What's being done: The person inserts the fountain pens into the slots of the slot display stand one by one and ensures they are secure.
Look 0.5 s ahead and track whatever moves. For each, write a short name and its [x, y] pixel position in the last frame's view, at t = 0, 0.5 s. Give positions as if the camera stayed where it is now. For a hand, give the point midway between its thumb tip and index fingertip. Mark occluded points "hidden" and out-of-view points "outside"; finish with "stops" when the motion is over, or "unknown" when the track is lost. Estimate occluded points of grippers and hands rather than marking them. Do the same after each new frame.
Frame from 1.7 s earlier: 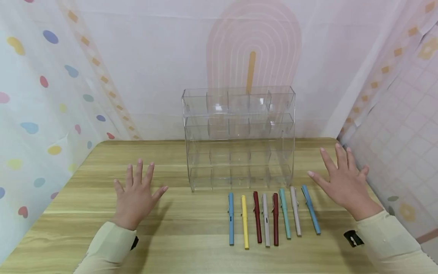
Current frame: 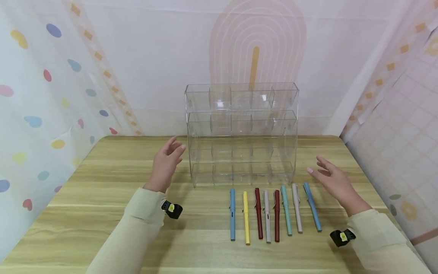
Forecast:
right hand: [301, 161] [299, 171]

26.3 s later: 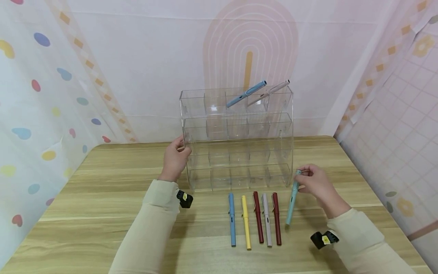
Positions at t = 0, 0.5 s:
mint green fountain pen: [293, 198] [293, 173]
right hand: [285, 173] [294, 155]

